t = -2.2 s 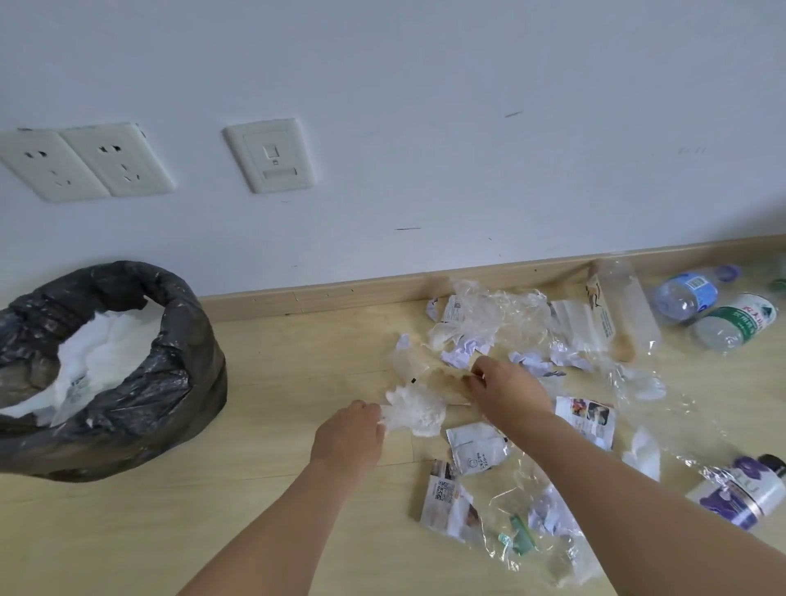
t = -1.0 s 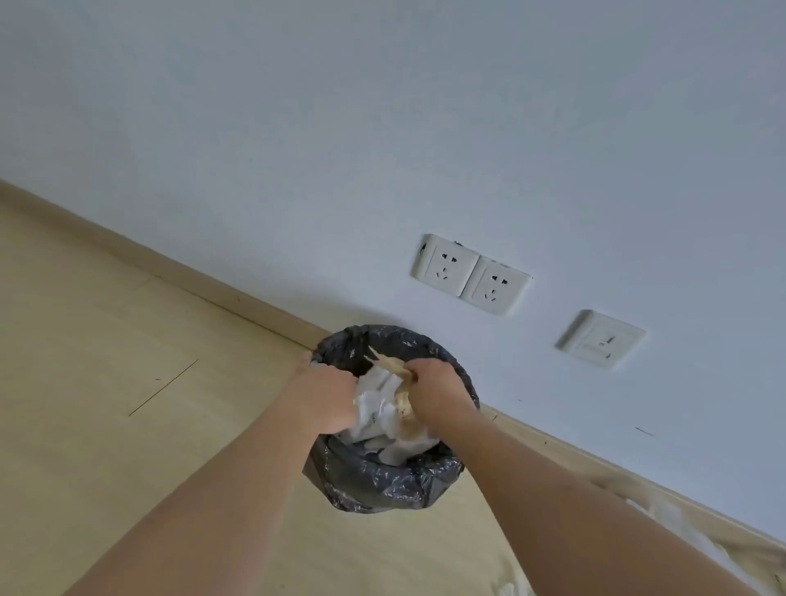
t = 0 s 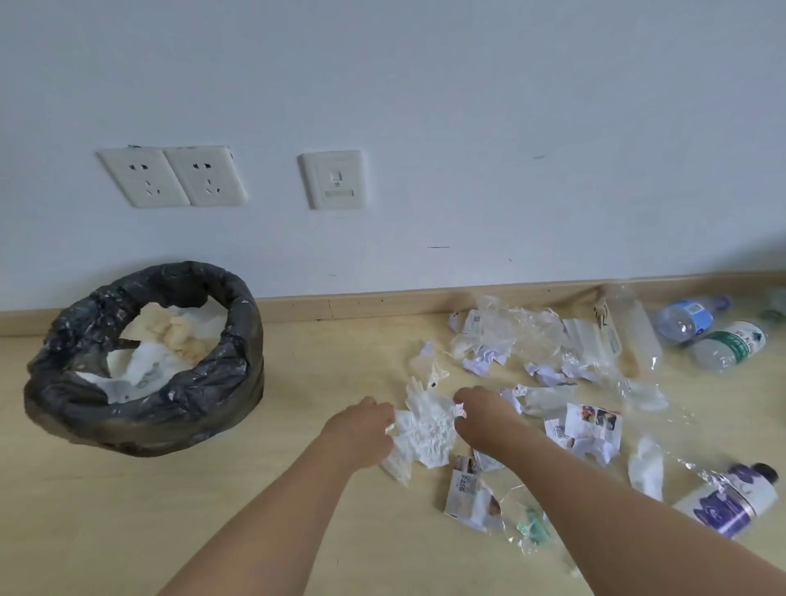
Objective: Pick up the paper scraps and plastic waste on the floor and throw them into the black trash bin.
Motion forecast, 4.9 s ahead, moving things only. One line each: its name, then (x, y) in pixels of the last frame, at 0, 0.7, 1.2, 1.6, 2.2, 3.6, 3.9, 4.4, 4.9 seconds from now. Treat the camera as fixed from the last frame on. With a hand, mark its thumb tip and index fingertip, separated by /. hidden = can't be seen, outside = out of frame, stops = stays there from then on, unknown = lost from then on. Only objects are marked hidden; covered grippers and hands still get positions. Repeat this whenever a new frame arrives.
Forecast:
thin white tissue piece: (398, 452) (356, 423) (158, 279) (100, 325) hidden hidden hidden hidden hidden
wrinkled white tissue: (431, 426) (417, 396) (336, 265) (175, 277) (185, 336) stops
small cream wrapper: hidden (404, 439) (404, 439) (404, 439) (404, 439) (322, 355) (176, 292) (120, 319) (132, 352)
small lilac paper scrap: (394, 426) (394, 426) (394, 426) (394, 426) (394, 426) (375, 352) (237, 283) (149, 324) (157, 333)
left hand: (384, 433)/(391, 417) (350, 422)/(344, 426) (136, 278)/(157, 281) (75, 349)/(106, 335) (206, 300)/(215, 293) (301, 364)/(309, 361) (142, 300)/(155, 292) (82, 331)/(94, 328) (189, 304)/(200, 296)
right hand: (463, 419)/(455, 404) (438, 401)/(443, 407) (335, 267)/(321, 262) (152, 281)/(138, 283) (324, 297)/(330, 280) (392, 356)/(394, 374) (268, 293)/(273, 314) (172, 331)/(183, 330) (310, 311)/(315, 286)

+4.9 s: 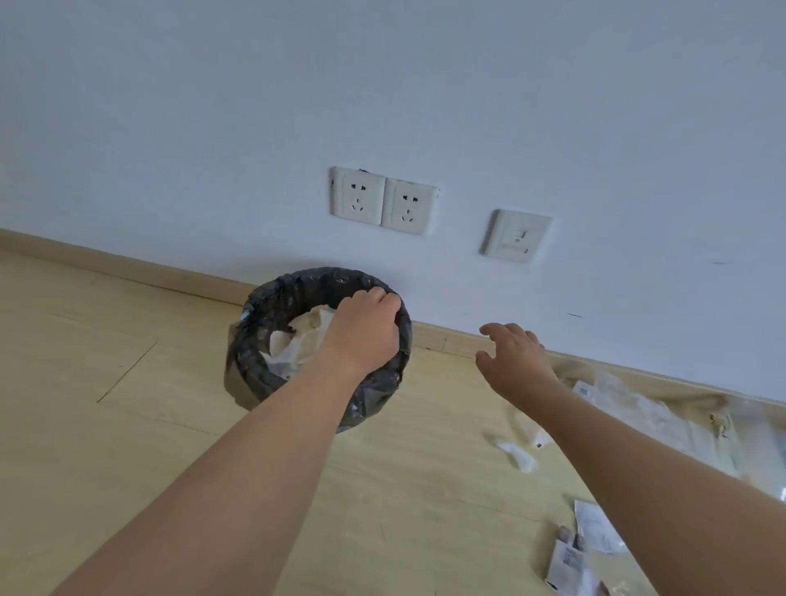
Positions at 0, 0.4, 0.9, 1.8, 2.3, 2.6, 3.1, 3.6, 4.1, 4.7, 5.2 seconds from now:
small white tissue scrap: (517, 456) (517, 456) (497, 470) (318, 320) hidden hidden hidden hidden hidden hidden hidden
small translucent wrapper: (533, 431) (533, 431) (538, 426) (380, 301) hidden hidden hidden hidden hidden hidden hidden
tiny paper scrap: hidden hidden hidden hidden hidden (554, 421) (555, 420) (538, 449) (537, 423) hidden hidden
folded lilac paper scrap: hidden hidden hidden hidden hidden (586, 440) (586, 440) (577, 443) (594, 417) (360, 314) (353, 330)
left hand: (387, 316)/(392, 310) (524, 454)/(532, 438) (493, 462)/(490, 457) (306, 318)/(310, 322) (334, 323)/(342, 310) (486, 361)/(490, 348) (543, 427)/(549, 414) (531, 441)/(529, 435) (524, 413)/(526, 422) (314, 330)/(314, 319) (432, 333)/(435, 326)
right hand: (482, 350)/(483, 326) (598, 471)/(594, 453) (541, 441)/(549, 434) (389, 318)/(394, 310) (416, 318)/(422, 300) (603, 400)/(602, 380) (594, 450)/(598, 438) (589, 451)/(583, 440) (596, 412)/(600, 428) (354, 316)/(367, 304) (572, 378)/(567, 357)

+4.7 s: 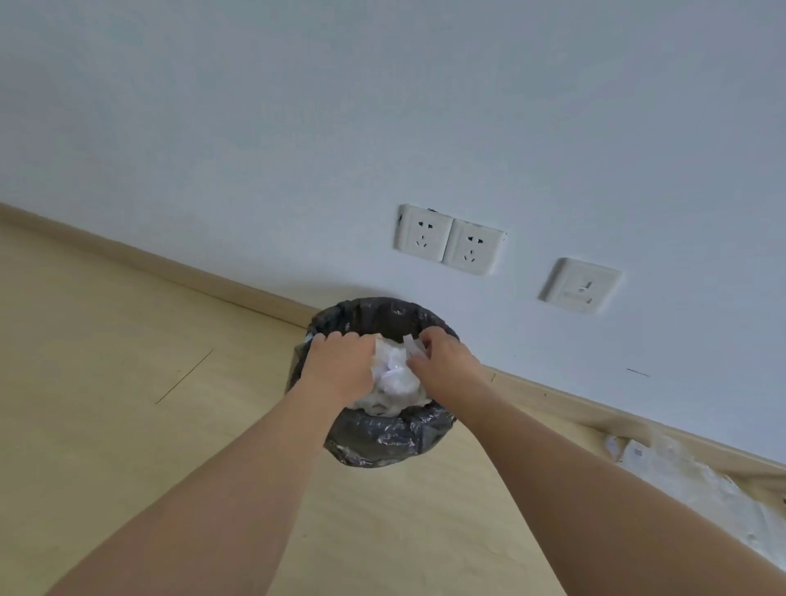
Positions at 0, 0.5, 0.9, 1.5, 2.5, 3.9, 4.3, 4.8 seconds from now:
folded lilac paper scrap: (414, 348) (406, 364) (399, 376) (399, 376) (399, 376) hidden hidden hidden
leaflet scrap with QR code: outside outside outside outside (543, 537) (409, 367) (357, 393) (357, 393)
white square packet: outside outside outside outside (645, 528) (478, 345) (396, 363) (409, 363)
clear plastic film: outside outside outside outside outside (528, 586) stops
left hand: (370, 360)/(369, 349) (488, 376)/(490, 369) outside/(644, 575) outside (527, 498)/(548, 510) (387, 336)/(396, 334) (334, 374)/(339, 353) (549, 423)/(529, 400)
right hand: (410, 350)/(421, 338) (632, 437)/(626, 414) outside outside/(645, 578) (664, 527)/(686, 570) (509, 350)/(487, 324) (403, 365)/(390, 361) (630, 500)/(616, 478)

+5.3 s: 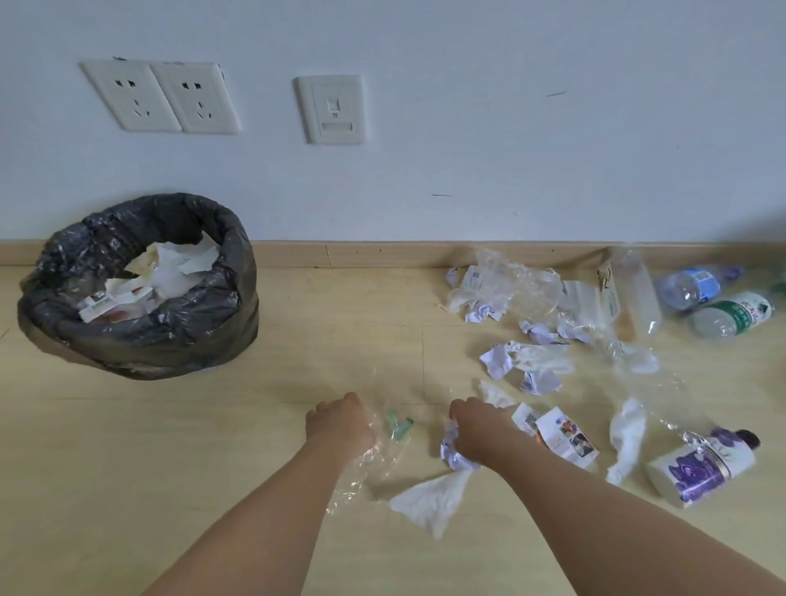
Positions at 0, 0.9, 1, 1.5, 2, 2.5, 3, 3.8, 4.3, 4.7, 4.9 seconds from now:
clear plastic film: (368, 455) (175, 198) (136, 194) (184, 289) (159, 265) (148, 260) stops
crumpled lilac paper ball: (456, 447) (223, 209) (166, 202) (138, 260) hidden hidden hidden hidden hidden hidden hidden
triangular white tissue: (432, 500) (432, 500) (432, 500) (432, 500) (432, 500) (432, 500) (451, 498) (198, 273) (134, 298) stops
small green wrapper: (399, 425) (399, 425) (399, 425) (399, 425) (399, 425) (399, 425) (399, 425) (349, 392) (120, 253) hidden hidden
left hand: (362, 430)/(352, 411) (152, 182)/(147, 189) (103, 187)/(102, 192) (151, 284)/(164, 277) (133, 281)/(142, 274) (291, 256)/(296, 253) (433, 500)/(424, 467) (183, 274)/(190, 284) (74, 286)/(96, 282) (188, 235)/(201, 225) (362, 283)/(372, 272)
right hand: (456, 435)/(455, 415) (282, 201)/(279, 197) (234, 190)/(227, 190) (200, 256)/(195, 259) (170, 240)/(164, 235) (385, 276)/(377, 261) (499, 403)/(482, 388) (365, 389)/(357, 393) (148, 253)/(154, 247) (358, 262)/(351, 247) (513, 342)/(509, 325)

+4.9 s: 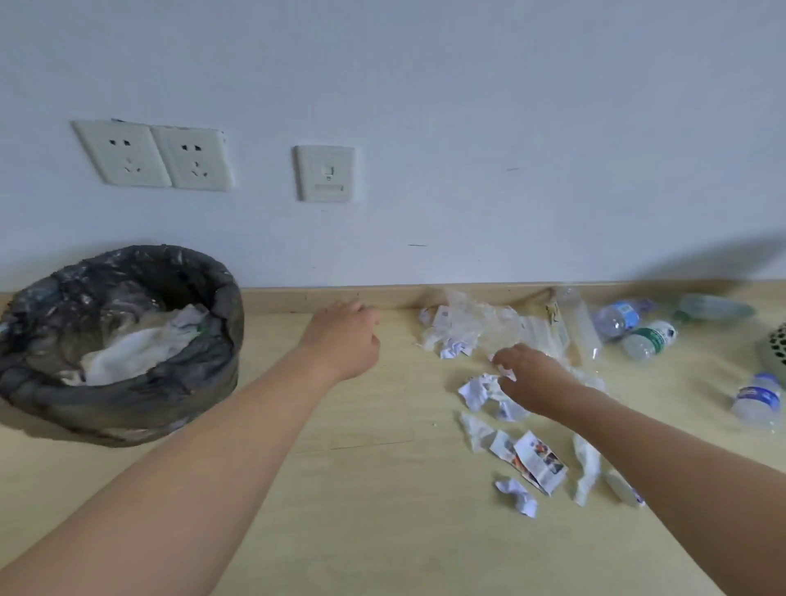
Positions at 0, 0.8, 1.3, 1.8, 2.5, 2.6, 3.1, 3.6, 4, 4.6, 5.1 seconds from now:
small white tissue piece: (475, 430) (469, 450) (364, 325) (90, 321) hidden hidden hidden hidden hidden hidden hidden
leaflet scrap with photos: (532, 460) (523, 462) (480, 345) (154, 249) (157, 314) stops
twisted lilac paper scrap: (517, 496) (517, 496) (517, 496) (517, 496) (517, 496) (517, 496) (521, 505) (492, 467) (377, 349) (81, 331) (88, 336)
long white tissue: (586, 468) (586, 468) (586, 468) (586, 468) (586, 468) (586, 468) (583, 455) (556, 433) (470, 346) (184, 309) (190, 331)
left hand: (369, 331)/(374, 320) (471, 440)/(459, 442) (350, 323)/(352, 333) (57, 318)/(66, 335) (282, 282)/(286, 270) (373, 315)/(373, 303) (517, 495)/(514, 484) (488, 459)/(484, 461) (373, 341)/(372, 346) (65, 320)/(71, 304) (325, 300)/(330, 282)
right hand: (501, 378)/(493, 362) (554, 455)/(544, 443) (496, 328)/(495, 331) (150, 225)/(146, 225) (437, 315)/(429, 297) (509, 353)/(501, 334) (603, 443)/(618, 439) (574, 437)/(573, 436) (479, 348)/(468, 352) (150, 289)/(165, 296) (454, 319)/(448, 308)

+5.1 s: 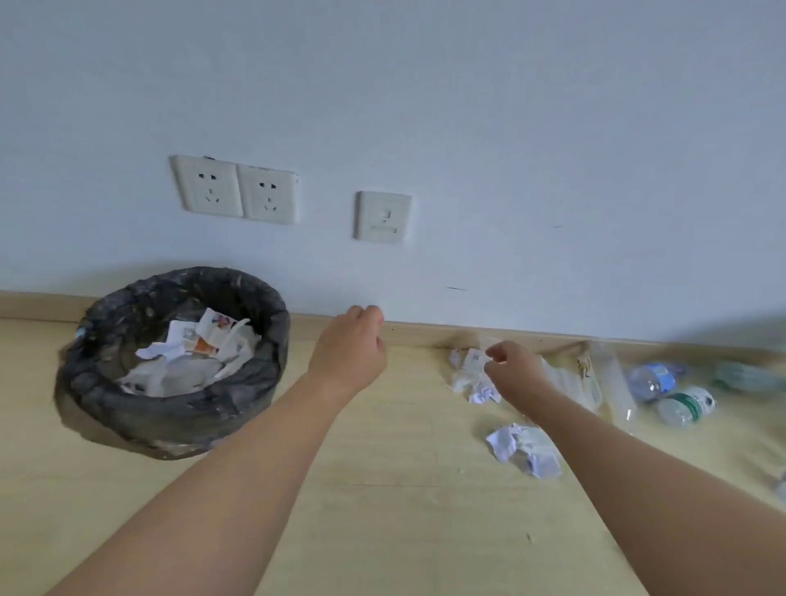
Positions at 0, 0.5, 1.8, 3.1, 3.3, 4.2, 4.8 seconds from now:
crumpled lilac paper: (501, 442) (508, 443) (278, 312) (188, 342) (188, 342) (188, 342) hidden
crumpled printed paper: (543, 465) (538, 465) (416, 372) hidden hidden hidden hidden
torn white tissue: (534, 440) (534, 440) (534, 440) (534, 440) (534, 440) (469, 394) (248, 319)
translucent plastic bag: (507, 369) (507, 369) (507, 369) (507, 369) (507, 369) (538, 328) (344, 265)
left hand: (372, 335)/(377, 318) (519, 445)/(514, 424) (264, 299)/(262, 317) (455, 392)/(455, 378) (491, 443)/(482, 417) (455, 379)/(469, 379) (207, 291)/(224, 285)
right hand: (493, 365)/(487, 353) (540, 471)/(558, 451) (416, 376)/(433, 376) (548, 388)/(537, 375) (540, 386)/(548, 364) (557, 345)/(557, 345) (373, 254)/(372, 231)

